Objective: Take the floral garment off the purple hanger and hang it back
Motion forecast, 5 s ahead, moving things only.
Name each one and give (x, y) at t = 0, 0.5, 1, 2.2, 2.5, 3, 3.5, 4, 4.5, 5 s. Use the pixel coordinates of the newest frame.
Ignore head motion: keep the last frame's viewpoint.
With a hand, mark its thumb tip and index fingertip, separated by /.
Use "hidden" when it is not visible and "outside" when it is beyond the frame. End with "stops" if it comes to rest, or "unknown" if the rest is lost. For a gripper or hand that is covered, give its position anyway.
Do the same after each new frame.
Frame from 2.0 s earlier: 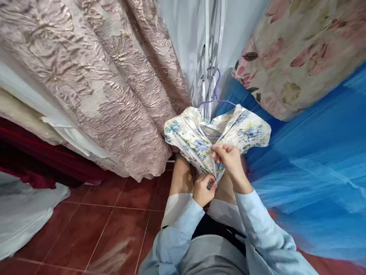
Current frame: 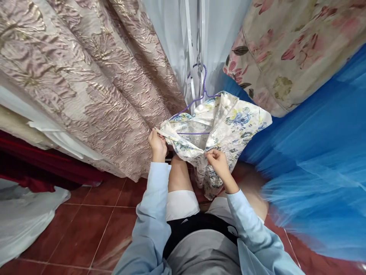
white garment with blue flowers: (216, 139) (213, 137) (213, 136) (237, 148) (232, 170) (211, 163) (192, 154) (193, 147) (192, 148) (191, 152)
left hand: (153, 125)/(158, 131) (165, 122)/(160, 122) (177, 139)/(174, 140) (241, 136)/(250, 132) (226, 152)/(225, 161) (178, 145)/(177, 147) (154, 124)/(152, 125) (180, 109)/(184, 110) (168, 124)/(170, 127) (171, 122)/(174, 118)
right hand: (206, 154)/(206, 158) (203, 155)/(204, 159) (198, 157)/(200, 161) (217, 162)/(219, 165) (239, 155)/(244, 162) (237, 140)/(246, 151) (209, 146)/(214, 152) (204, 137)/(203, 139) (207, 140)/(207, 145) (203, 142)/(200, 144)

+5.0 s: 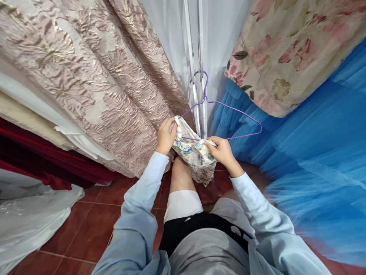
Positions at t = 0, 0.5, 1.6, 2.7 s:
white garment with blue flowers: (194, 152) (192, 145) (200, 141) (196, 141)
left hand: (176, 124)/(178, 121) (186, 113)/(186, 114) (186, 122)/(182, 126) (191, 117)/(190, 109)
right hand: (205, 143)/(203, 144) (201, 143)/(200, 147) (229, 114)/(224, 119) (212, 132)/(208, 137)

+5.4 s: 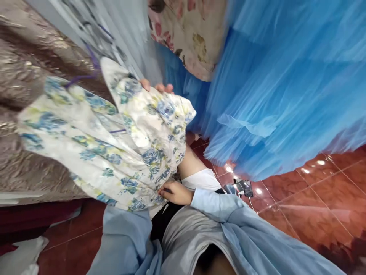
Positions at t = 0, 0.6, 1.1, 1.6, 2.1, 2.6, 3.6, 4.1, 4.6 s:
white garment with blue flowers: (123, 141) (146, 144) (154, 131) (146, 134) (151, 128) (148, 125) (137, 134) (135, 122) (156, 126)
right hand: (162, 195)/(158, 196) (179, 155)/(179, 155) (170, 142)/(170, 139) (162, 147)/(164, 147) (167, 157)/(171, 161) (163, 156)/(167, 160) (127, 113)/(132, 120) (139, 137)/(146, 141) (150, 151)/(151, 153)

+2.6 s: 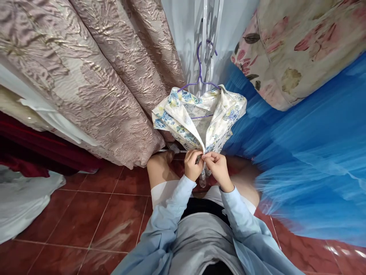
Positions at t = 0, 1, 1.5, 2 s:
left hand: (202, 155)/(203, 155) (197, 109)/(198, 106) (151, 80)/(155, 87) (169, 122)/(174, 128)
right hand: (203, 157)/(204, 162) (200, 110)/(201, 116) (189, 131)/(192, 137) (187, 147)/(187, 149)

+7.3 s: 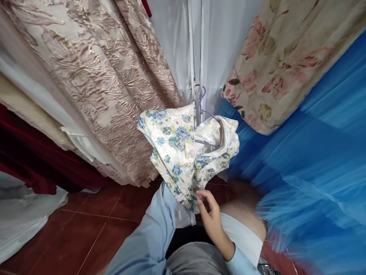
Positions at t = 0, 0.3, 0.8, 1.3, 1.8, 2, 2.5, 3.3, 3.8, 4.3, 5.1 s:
white garment with blue flowers: hidden (191, 154) (196, 157) (204, 153) (209, 150) (209, 149) (205, 154) (202, 151) (203, 145) (200, 149) (215, 146)
right hand: (201, 199)/(197, 194) (198, 168)/(202, 163) (201, 170)/(204, 176) (199, 177)/(202, 182) (208, 179)/(210, 180) (205, 180)/(208, 185) (216, 170)/(217, 171) (203, 134)/(204, 139) (201, 149)/(206, 155) (195, 158)/(194, 160) (193, 168)/(189, 163)

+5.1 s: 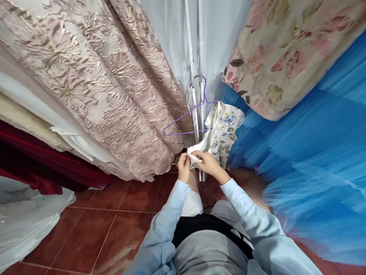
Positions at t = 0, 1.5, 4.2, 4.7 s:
white garment with blue flowers: (218, 136) (232, 198) (159, 162) hidden
left hand: (192, 157)/(191, 157) (213, 190)/(211, 187) unknown
right hand: (197, 160)/(192, 155) (246, 217)/(248, 207) (207, 162)/(204, 151) (224, 167)/(232, 155)

